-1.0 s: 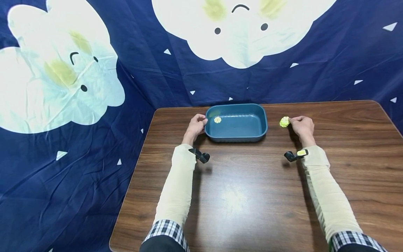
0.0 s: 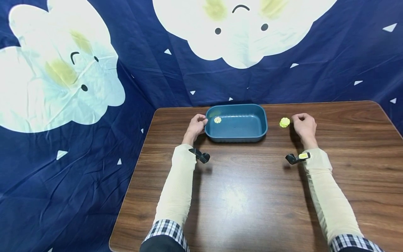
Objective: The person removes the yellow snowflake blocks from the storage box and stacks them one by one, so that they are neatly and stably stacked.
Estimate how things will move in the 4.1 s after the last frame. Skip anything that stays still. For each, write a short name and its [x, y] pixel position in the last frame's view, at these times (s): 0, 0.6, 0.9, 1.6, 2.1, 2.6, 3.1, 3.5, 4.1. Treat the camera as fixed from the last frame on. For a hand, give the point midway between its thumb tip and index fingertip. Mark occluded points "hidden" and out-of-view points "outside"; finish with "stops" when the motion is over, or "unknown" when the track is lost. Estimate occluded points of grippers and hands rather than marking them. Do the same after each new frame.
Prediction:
right hand: [291, 116] [279, 111] [267, 109] [239, 110] [224, 113] [217, 118] [213, 119] [212, 119] [215, 125]

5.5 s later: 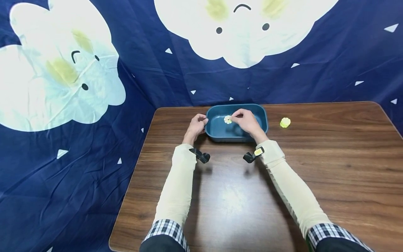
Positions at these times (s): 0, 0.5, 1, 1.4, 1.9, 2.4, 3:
yellow snowflake block: [228, 120] [243, 118] [261, 116] [276, 116] [289, 117] [288, 120] [287, 120]
right hand: [226, 118] [243, 116] [260, 114] [276, 115] [289, 116] stops

